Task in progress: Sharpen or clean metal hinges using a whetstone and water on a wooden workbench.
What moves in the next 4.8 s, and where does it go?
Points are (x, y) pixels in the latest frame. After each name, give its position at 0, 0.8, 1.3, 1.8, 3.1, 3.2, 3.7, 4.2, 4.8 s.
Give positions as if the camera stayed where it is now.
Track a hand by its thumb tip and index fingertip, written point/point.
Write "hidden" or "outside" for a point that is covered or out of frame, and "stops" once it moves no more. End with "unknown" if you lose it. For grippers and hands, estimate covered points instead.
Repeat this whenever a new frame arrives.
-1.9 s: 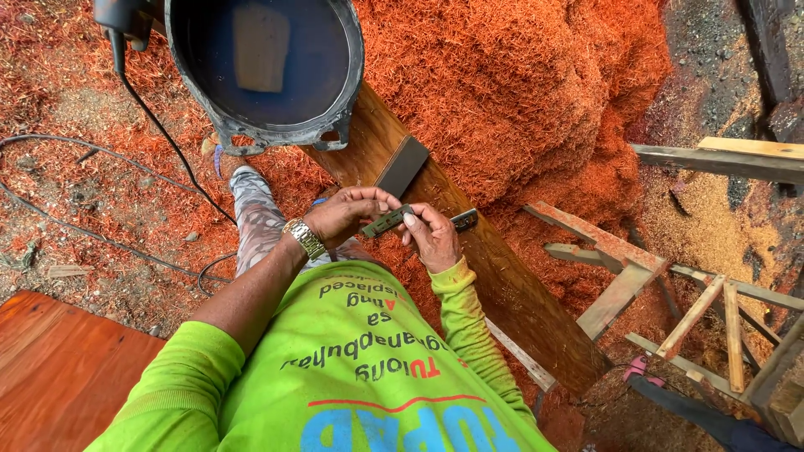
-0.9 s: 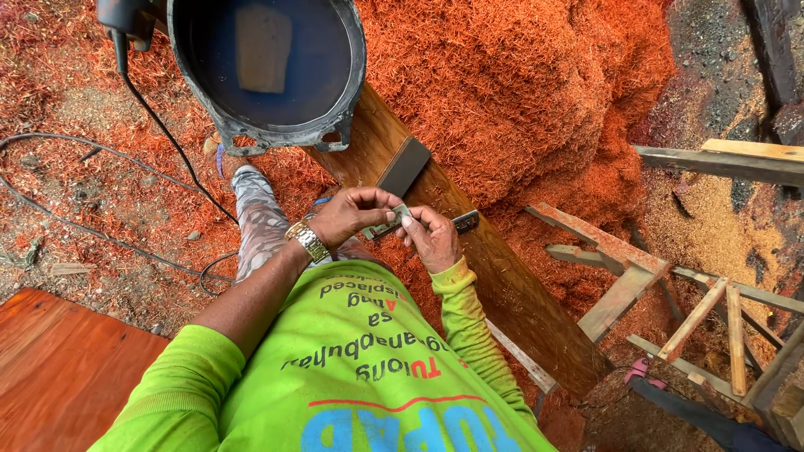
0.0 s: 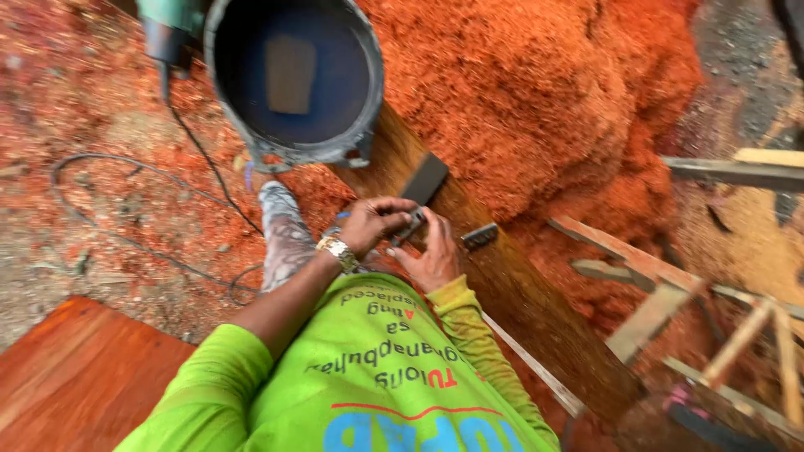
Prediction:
small slotted metal hinge-like blade: (408, 226) (452, 225) (460, 230) (484, 230) (489, 239) (490, 241) (479, 237) (454, 231) (442, 206)
worn olive-brown whetstone: (289, 74) (289, 74) (301, 68) (312, 63) (412, 192) (411, 187) (416, 187) (413, 190) (431, 182)
left hand: (410, 221)/(411, 205) (339, 138)/(321, 100) (312, 88)/(310, 41) (282, 53)/(298, 50) (412, 210)/(412, 183) (409, 212)/(414, 176) (399, 213)/(430, 197) (397, 228)/(424, 205) (391, 232)/(396, 226)
right hand: (393, 250)/(424, 207) (444, 240)/(458, 217) (459, 242)/(463, 221) (493, 235)/(480, 222) (514, 250)/(481, 239) (514, 251)/(481, 240) (490, 246)/(484, 231) (448, 240)/(464, 222) (425, 204)/(460, 203)

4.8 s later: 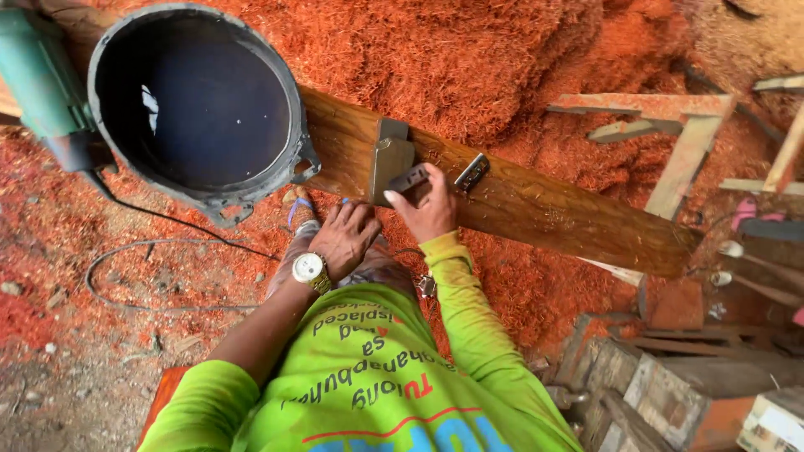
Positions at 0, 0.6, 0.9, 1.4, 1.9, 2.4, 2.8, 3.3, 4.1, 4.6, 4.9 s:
small slotted metal hinge-like blade: (407, 181) (389, 167) (386, 163) (382, 165) (395, 153) (391, 164) (395, 153) (398, 162) (381, 173) (391, 158) (389, 159)
left hand: (373, 232)/(376, 222) (362, 236)/(369, 220) (361, 234)/(371, 216) (360, 237)/(372, 210) (358, 239)/(380, 203) (364, 238)/(378, 207) (365, 235)/(377, 209) (365, 235)/(379, 210) (376, 239)/(379, 221) stops
right hand: (388, 190)/(424, 165) (366, 182)/(407, 154) (367, 175)/(407, 153) (362, 176)/(403, 156) (379, 164)/(416, 144) (376, 170)/(408, 153) (379, 162)/(415, 148) (384, 170)/(415, 158) (363, 182)/(399, 161) (375, 164)/(405, 155) (370, 167)/(406, 152)

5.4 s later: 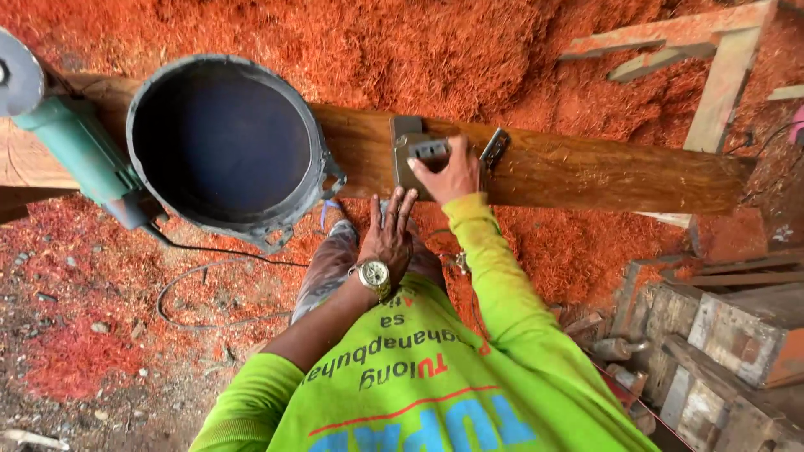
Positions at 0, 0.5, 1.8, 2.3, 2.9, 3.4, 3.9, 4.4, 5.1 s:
small slotted metal hinge-like blade: (430, 151) (406, 176) (432, 147) (411, 171) (413, 169) (396, 176) (435, 150) (412, 176) (430, 152)
left hand: (402, 235)/(405, 210) (406, 241)/(406, 219) (405, 235)/(410, 208) (403, 243)/(405, 217) (403, 242)/(404, 219) (407, 242)/(408, 221) (404, 238)/(401, 224) (402, 243)/(404, 228) (405, 234)/(409, 215)
right hand: (415, 162)/(445, 144) (394, 187)/(421, 166) (419, 161)/(448, 141) (396, 183)/(423, 164) (397, 183)/(424, 164) (383, 185)/(411, 164) (420, 162)/(452, 142) (392, 190)/(422, 171) (416, 163)/(450, 145)

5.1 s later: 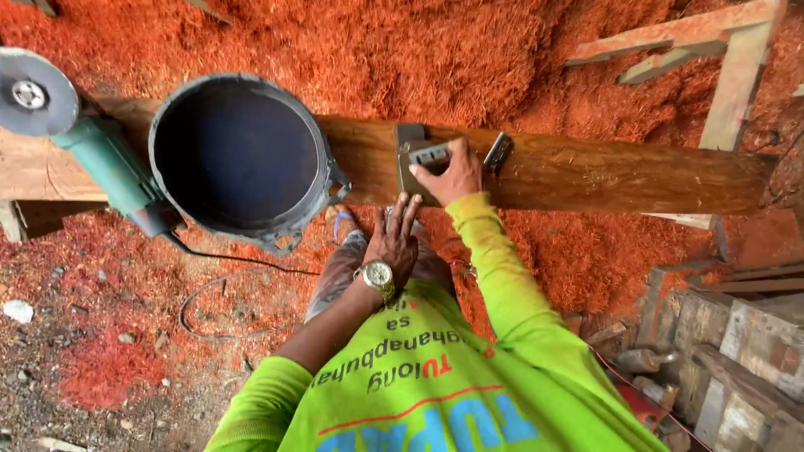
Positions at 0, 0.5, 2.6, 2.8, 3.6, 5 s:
small slotted metal hinge-like blade: (430, 156) (401, 185) hidden (432, 203) (394, 185) (392, 147)
left hand: (409, 237)/(412, 219) (409, 250)/(408, 234) (423, 210)/(426, 201) (417, 212)/(418, 208) (373, 192)/(378, 178) (350, 233)/(356, 222)
right hand: (417, 167)/(449, 148) (381, 198)/(408, 173) unknown

